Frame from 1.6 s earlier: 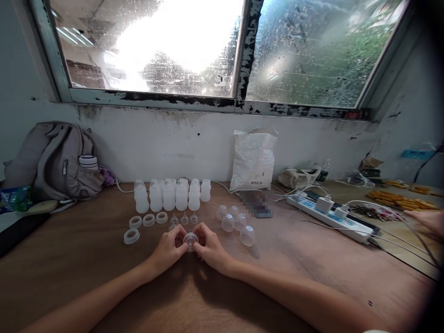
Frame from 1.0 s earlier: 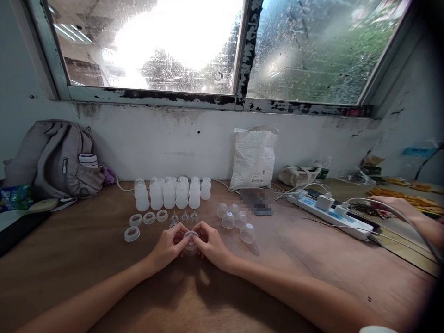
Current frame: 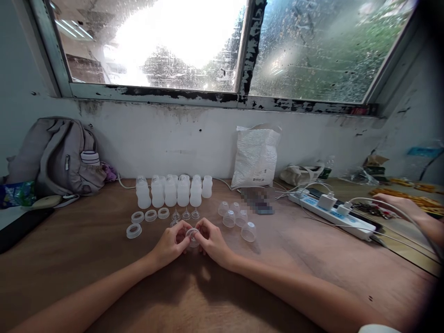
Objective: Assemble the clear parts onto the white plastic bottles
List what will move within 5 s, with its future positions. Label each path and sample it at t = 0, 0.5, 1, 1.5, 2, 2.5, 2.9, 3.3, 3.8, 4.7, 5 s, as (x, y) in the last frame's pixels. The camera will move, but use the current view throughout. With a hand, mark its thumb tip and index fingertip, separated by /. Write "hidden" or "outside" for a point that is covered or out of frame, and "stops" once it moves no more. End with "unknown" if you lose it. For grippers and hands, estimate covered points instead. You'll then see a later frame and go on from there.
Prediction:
bottle collar with clear teat: (193, 237) (191, 236) (191, 236) (191, 237) (185, 238) (188, 229) (182, 230) (182, 229) (185, 230) (187, 222) (186, 223)
white plastic bottle: (207, 187) (207, 187) (207, 187) (207, 187) (207, 187) (207, 187) (207, 187) (207, 187) (209, 188) (185, 242) (184, 242)
left hand: (194, 236)/(193, 235) (191, 236)/(189, 236) (187, 239)/(188, 234) (190, 235)/(189, 236) (184, 239)/(186, 235) (186, 233)/(186, 218) (189, 232)/(192, 222) (188, 231)/(188, 225) (190, 230)/(192, 223) (190, 227)/(190, 217) (189, 227)/(190, 216)
right hand: (193, 231)/(196, 233) (194, 235)/(195, 234) (195, 238)/(194, 234) (194, 235)/(195, 237) (191, 249)/(189, 240) (194, 235)/(190, 227) (198, 236)/(193, 230) (213, 186)/(214, 177) (207, 190)/(211, 185) (185, 254)/(183, 236) (187, 254)/(180, 237)

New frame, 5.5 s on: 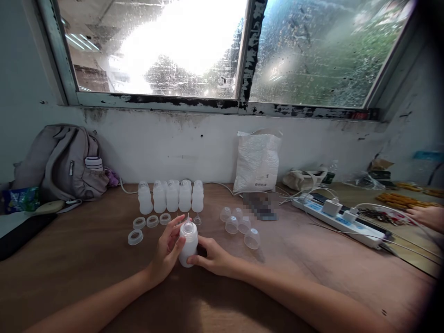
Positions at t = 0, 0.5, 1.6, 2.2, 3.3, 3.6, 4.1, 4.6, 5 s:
bottle collar with clear teat: (189, 229) (189, 230) (188, 233) (188, 235) (199, 242) (199, 226) (196, 229) stops
white plastic bottle: (187, 250) (187, 250) (186, 254) (190, 251) (199, 282) (202, 247) (196, 248) stops
clear dome cap: (232, 226) (232, 226) (232, 226) (232, 226) (232, 226) (232, 226) (232, 226) (225, 234) (224, 235)
left hand: (185, 235)/(185, 216) (179, 231)/(180, 216) (181, 235)/(182, 227) (203, 237)/(197, 224) (220, 269)/(229, 236) (206, 230)/(203, 221) (205, 259)/(203, 230) (204, 261)/(204, 241) (204, 261)/(203, 241)
right hand: (190, 262)/(182, 244) (189, 261)/(183, 247) (189, 264)/(181, 246) (193, 263)/(187, 245) (188, 301)/(183, 279) (201, 260)/(193, 228) (233, 227)/(230, 218) (215, 227)/(226, 224) (225, 234)/(223, 225)

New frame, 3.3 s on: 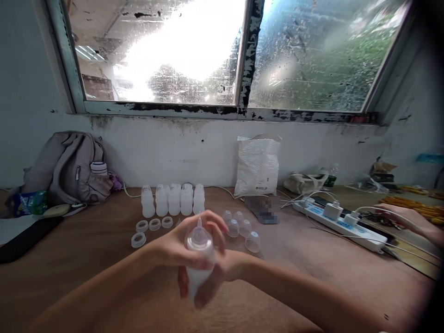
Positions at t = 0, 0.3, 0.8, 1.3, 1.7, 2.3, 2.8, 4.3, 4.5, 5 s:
bottle collar with clear teat: (200, 242) (200, 228) (197, 232) (198, 231) (198, 232) (194, 219) (201, 224) (203, 229) (207, 237) (213, 251)
white plastic bottle: (199, 276) (202, 248) (197, 250) (197, 250) (197, 249) (190, 241) (193, 245) (193, 249) (193, 252) (196, 252)
clear dome cap: (233, 228) (233, 228) (233, 228) (224, 237) (224, 237) (217, 234) (211, 204) (208, 221) (212, 229) (225, 249)
left hand: (218, 266)/(227, 237) (206, 233)/(204, 223) (206, 260)/(204, 233) (205, 263)/(204, 244) (205, 263)/(204, 244) (196, 234)/(198, 238) (199, 242)/(199, 245) (201, 245)/(203, 243) (203, 251)/(206, 241) (201, 257)/(201, 244)
right hand: (189, 298)/(184, 278) (202, 262)/(194, 231) (233, 230)/(230, 222) (216, 230)/(226, 227) (225, 236)/(224, 228) (217, 231)/(221, 231) (213, 192)/(216, 206) (204, 213)/(207, 217) (210, 235)/(201, 231) (217, 259)/(210, 244)

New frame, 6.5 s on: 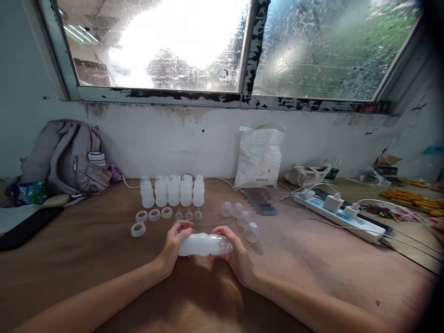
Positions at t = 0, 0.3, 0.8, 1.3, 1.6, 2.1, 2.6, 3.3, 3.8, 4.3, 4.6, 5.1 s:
bottle collar with clear teat: (216, 245) (208, 238) (219, 201) (212, 181) stops
white plastic bottle: (197, 245) (191, 238) (206, 215) (211, 190) stops
clear dome cap: (225, 246) (216, 239) (225, 194) (214, 174) stops
translucent screw collar: (138, 229) (138, 229) (138, 229) (138, 229) (138, 229) (138, 229) (138, 229) (177, 225) (194, 228) (196, 228) (196, 230) (198, 227)
clear silicone teat: (178, 223) (178, 223) (178, 223) (178, 223) (178, 223) (178, 223) (178, 223) (193, 221) (205, 224) (202, 229) (200, 230) (199, 227)
left hand: (190, 228)/(192, 225) (181, 223)/(184, 222) (177, 218)/(182, 219) (181, 220)/(184, 221) (183, 222)/(185, 222) (186, 225)/(187, 222) (169, 214)/(171, 214) (176, 233)/(179, 217) (197, 233)/(194, 222) (199, 236)/(196, 224) (199, 238)/(197, 225) (198, 236)/(199, 220)
right hand: (224, 229)/(216, 235) (220, 230)/(213, 229) (224, 195)/(220, 191) (212, 175)/(212, 171) (212, 177)/(213, 171) (210, 184)/(212, 171) (205, 198)/(201, 196) (194, 227)/(196, 220) (209, 228)/(205, 219) (206, 237)/(200, 228) (208, 244)/(199, 225) (202, 227)/(200, 226)

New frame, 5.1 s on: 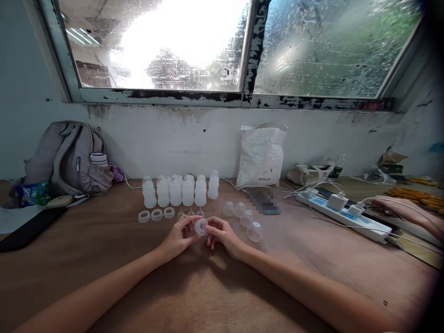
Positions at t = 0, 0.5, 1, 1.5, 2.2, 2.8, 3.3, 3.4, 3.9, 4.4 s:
translucent screw collar: (201, 227) (200, 230) (201, 234) (201, 232) (201, 233) (201, 233) (200, 233) (200, 234) (200, 237) (201, 233)
clear silicone teat: (202, 227) (200, 230) stops
left hand: (201, 236)/(202, 220) (199, 232)/(201, 226) (198, 236)/(203, 231) (200, 233)/(202, 230) (199, 234)/(200, 231) (197, 238)/(199, 231) (196, 239)/(199, 232) (198, 237)/(200, 231) (198, 235)/(199, 236) (197, 237)/(199, 231)
right hand: (205, 227)/(203, 226) (203, 235)/(204, 226) (206, 238)/(205, 233) (204, 234)/(203, 230) (203, 234)/(202, 232) (202, 237)/(201, 230) (205, 238)/(202, 234) (206, 237)/(203, 232) (202, 235)/(204, 236) (205, 237)/(203, 233)

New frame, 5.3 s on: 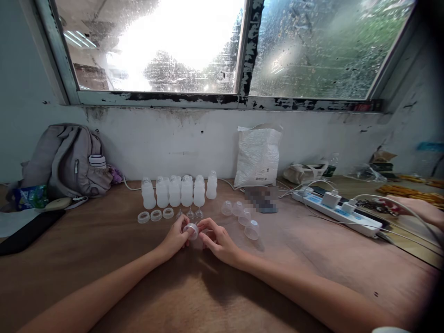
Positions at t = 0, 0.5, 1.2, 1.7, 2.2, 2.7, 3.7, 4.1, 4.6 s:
translucent screw collar: (192, 231) (191, 232) (194, 233) (201, 232) (199, 233) (194, 223) (180, 213) (192, 211) (200, 220)
clear silicone teat: (194, 230) (195, 231) (198, 231) (204, 227) (199, 228) (193, 221) (180, 209) (193, 207) (200, 214)
white plastic bottle: (189, 180) (189, 180) (189, 180) (189, 180) (189, 180) (189, 180) (203, 224) (199, 231) (199, 236)
left hand: (193, 229)/(189, 226) (194, 230)/(192, 226) (198, 229)/(191, 226) (197, 225)/(200, 225) (202, 239)/(202, 225) (198, 230)/(193, 220) (180, 213)/(180, 205) (193, 216)/(194, 202) (203, 225)/(205, 212)
right hand: (200, 235)/(198, 229) (201, 239)/(198, 230) (202, 226)/(203, 230) (207, 218)/(209, 223) (214, 176)/(212, 176) (205, 179)/(203, 179) (205, 214)/(206, 207) (198, 248)/(193, 229) (198, 251)/(190, 233)

